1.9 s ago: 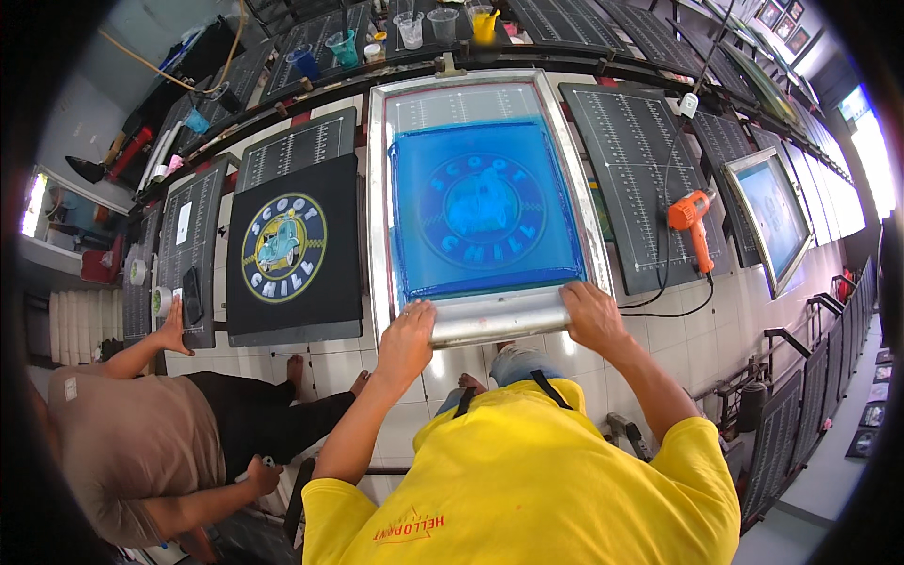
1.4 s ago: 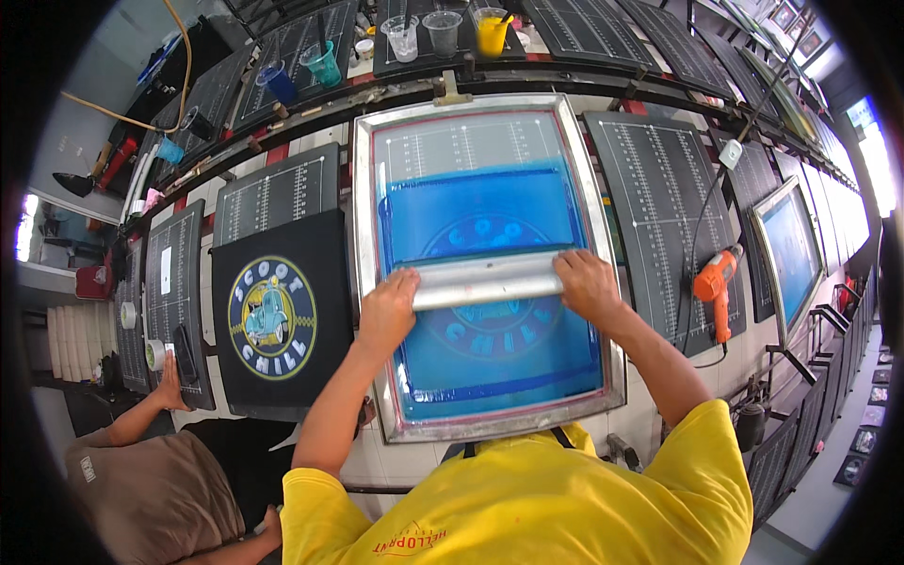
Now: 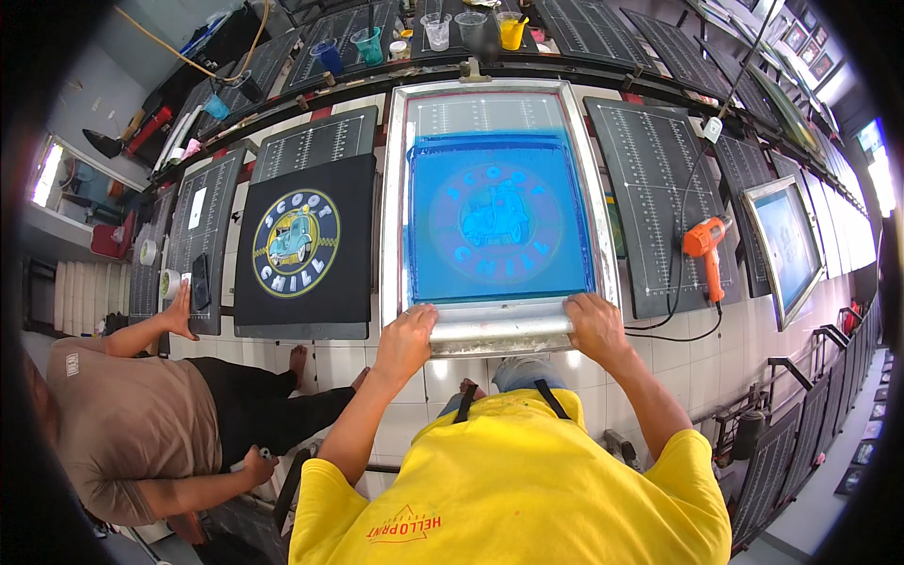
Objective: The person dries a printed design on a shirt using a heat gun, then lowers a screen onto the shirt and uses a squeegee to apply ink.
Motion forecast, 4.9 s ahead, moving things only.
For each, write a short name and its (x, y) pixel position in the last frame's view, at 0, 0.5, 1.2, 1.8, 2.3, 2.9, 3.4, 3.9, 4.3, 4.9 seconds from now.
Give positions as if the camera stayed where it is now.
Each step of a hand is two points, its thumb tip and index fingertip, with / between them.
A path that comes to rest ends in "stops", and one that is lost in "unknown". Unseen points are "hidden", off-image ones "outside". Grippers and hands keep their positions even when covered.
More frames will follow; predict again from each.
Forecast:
aluminium-handled squeegee: (500, 325) (498, 305) (480, 162) (502, 313) (502, 316) (495, 276) (486, 162) (487, 140) (502, 245) (501, 330)
left hand: (422, 332)/(432, 317) (426, 306)/(432, 294) (412, 172)/(424, 158) (419, 322)/(431, 307) (419, 333)/(434, 314) (419, 287)/(430, 271) (418, 170)/(429, 159) (408, 152)/(419, 143) (413, 261)/(429, 239) (428, 352)/(441, 327)
right hand: (575, 325)/(571, 311) (575, 304)/(567, 287) (547, 167)/(545, 156) (582, 314)/(578, 304) (580, 319)/(574, 309) (572, 278)/(564, 264) (551, 167)/(551, 156) (563, 145)/(563, 136) (585, 246)/(584, 240) (552, 354)/(566, 318)

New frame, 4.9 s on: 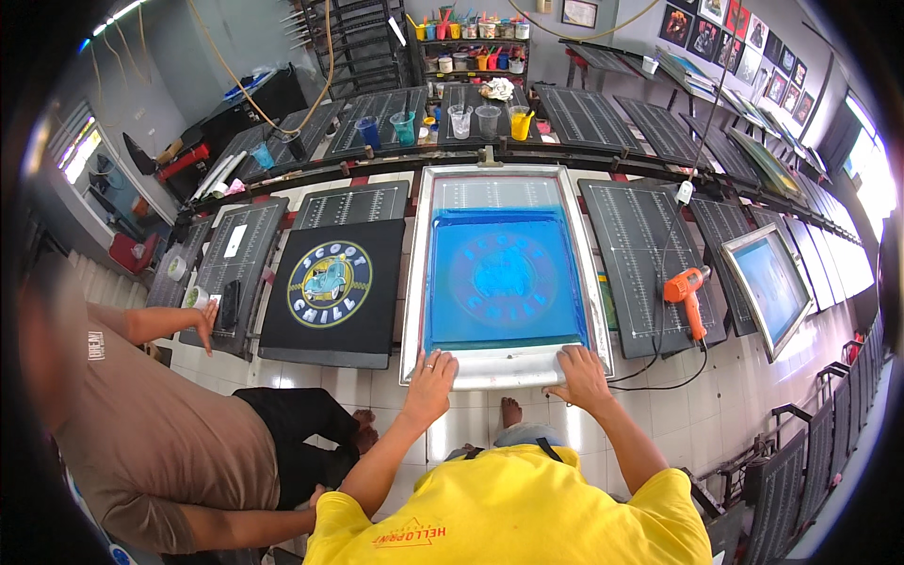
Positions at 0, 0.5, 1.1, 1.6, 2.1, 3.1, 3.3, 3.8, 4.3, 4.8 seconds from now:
aluminium-handled squeegee: (506, 367) (504, 367) (507, 378) (506, 375) (508, 378) (582, 459) (626, 469) (728, 489) (749, 509) (747, 520)
metal printing screen with blue ink and ring stencil: (501, 268) (501, 265) (501, 272) (502, 273) (502, 270) (654, 337) (706, 365) (789, 430) (798, 471) (794, 483)
left hand: (440, 385)/(454, 361) (420, 361)/(408, 341) (402, 351)/(401, 355) (399, 344)/(397, 349) (395, 346)/(396, 350) (485, 348)/(488, 345) (560, 358)/(558, 350) (722, 406)/(718, 392) (767, 441)/(758, 433) (764, 456)/(756, 452)
right hand: (551, 390)/(562, 357) (595, 342)/(602, 329) (608, 337)/(606, 336) (606, 326)/(602, 337) (610, 329)/(605, 339) (706, 454)/(694, 461) (727, 483)/(712, 491) (754, 533)/(741, 538) (750, 560)/(739, 564) outside

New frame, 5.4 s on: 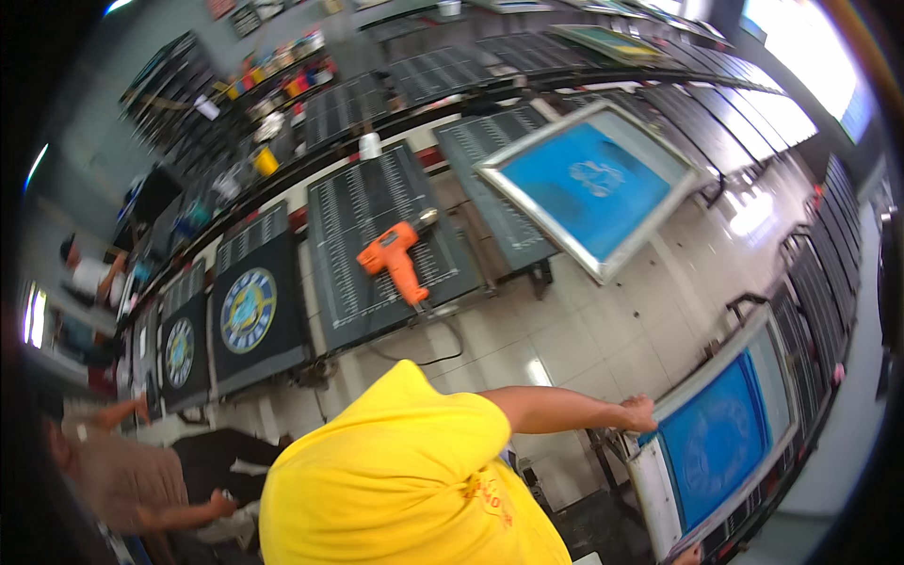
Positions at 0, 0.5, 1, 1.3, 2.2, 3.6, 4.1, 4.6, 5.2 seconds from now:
metal printing screen with blue ink and ring stencil: (713, 441) (691, 408) stops
orange heat gun: (391, 251) (391, 251) (391, 251) (406, 245) (300, 296) (237, 303) (238, 298) (237, 296) (233, 290)
left hand: (653, 423)/(644, 415) (542, 423)/(534, 423) (337, 425)/(341, 428) (314, 448)/(316, 449) (205, 417)/(220, 414) (196, 419)/(205, 406) (196, 418)/(206, 407) (192, 415)/(203, 403) (189, 413)/(202, 402)
right hand: (701, 538)/(698, 542) (664, 376)/(669, 365) (427, 290)/(437, 264) (432, 275)/(448, 252) (332, 316)/(343, 306) (267, 321)/(280, 318) (268, 316)/(281, 314) (266, 314)/(280, 310) (259, 302)/(272, 301)

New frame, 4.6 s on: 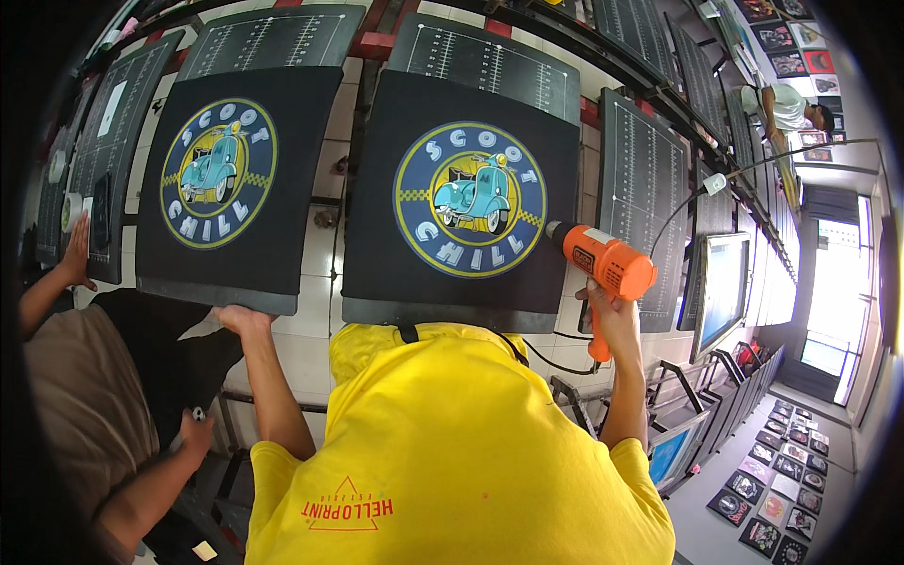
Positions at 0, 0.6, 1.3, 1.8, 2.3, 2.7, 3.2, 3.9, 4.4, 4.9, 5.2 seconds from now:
orange heat gun: (606, 264) (600, 246) (596, 232) (591, 223) (586, 213) (594, 197) (590, 182) (581, 172) (562, 164) (554, 158) (556, 148)
right hand: (587, 286)/(588, 280) (588, 264)/(587, 262) (585, 251)/(585, 246) (580, 242)/(581, 239) (578, 232)/(579, 228) (577, 218)/(578, 216) (574, 206)/(575, 203) (567, 195)/(568, 193) (553, 188)/(558, 191) (546, 183)/(549, 185) (541, 176)/(545, 172)

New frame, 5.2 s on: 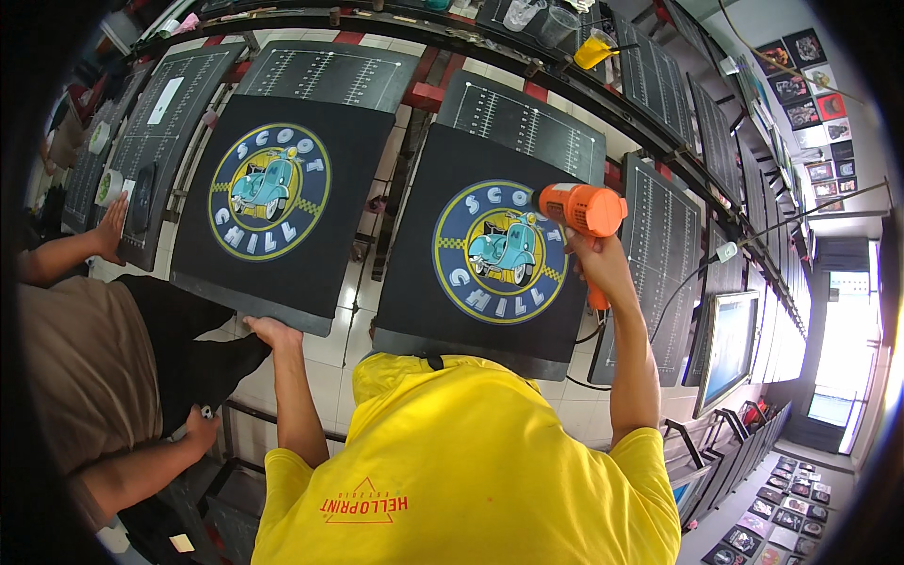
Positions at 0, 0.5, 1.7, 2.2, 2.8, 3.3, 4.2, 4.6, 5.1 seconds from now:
orange heat gun: (582, 212) (571, 206) (550, 204) (548, 204) (548, 192) (540, 194) (537, 193) (528, 191) (523, 197)
right hand: (567, 236)/(570, 232) (558, 230)/(561, 231) (545, 228)/(549, 224) (544, 228)/(547, 224) (534, 222)/(540, 221) (527, 223)/(532, 221) (523, 221)/(528, 217) (516, 223)/(518, 220) (513, 226)/(517, 223)

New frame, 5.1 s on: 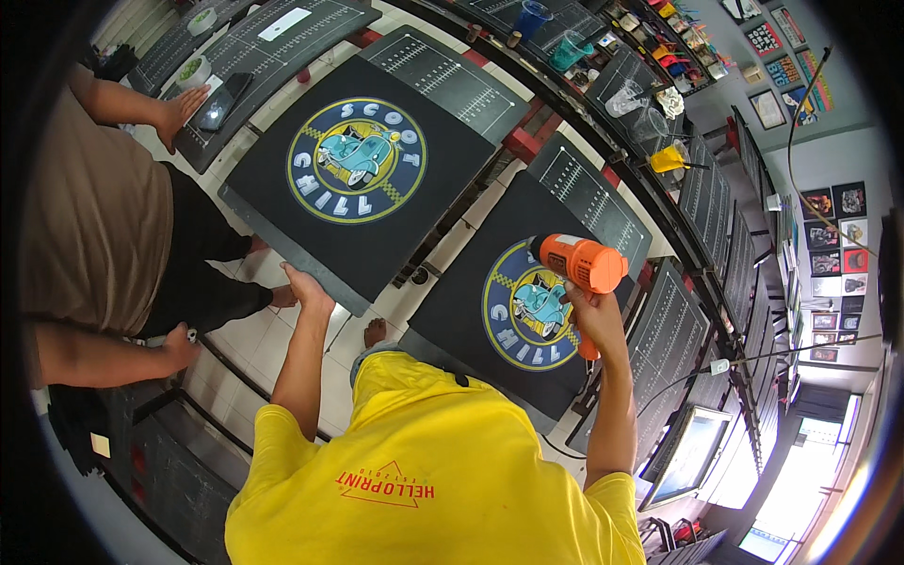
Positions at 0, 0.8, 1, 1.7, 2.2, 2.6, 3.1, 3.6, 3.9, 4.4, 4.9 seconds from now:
orange heat gun: (582, 264) (575, 269) (574, 271) (575, 286) (568, 291) (584, 285) (583, 293) (570, 292) (571, 288) (570, 282) (569, 273)
left hand: (281, 261)/(307, 243) (285, 259)/(308, 241) (286, 258)/(308, 239) (184, 285)/(216, 181) (280, 233)/(283, 224) (290, 231)/(293, 221) stops
right hand: (566, 285)/(567, 285) (557, 293)/(561, 281) (558, 293)/(561, 285) (563, 311)/(564, 298) (559, 314)/(558, 308) (565, 312)/(567, 306) (567, 316)/(570, 308) (558, 316)/(561, 306) (554, 314)/(559, 303) (552, 310)/(558, 297) (554, 297)/(555, 288)

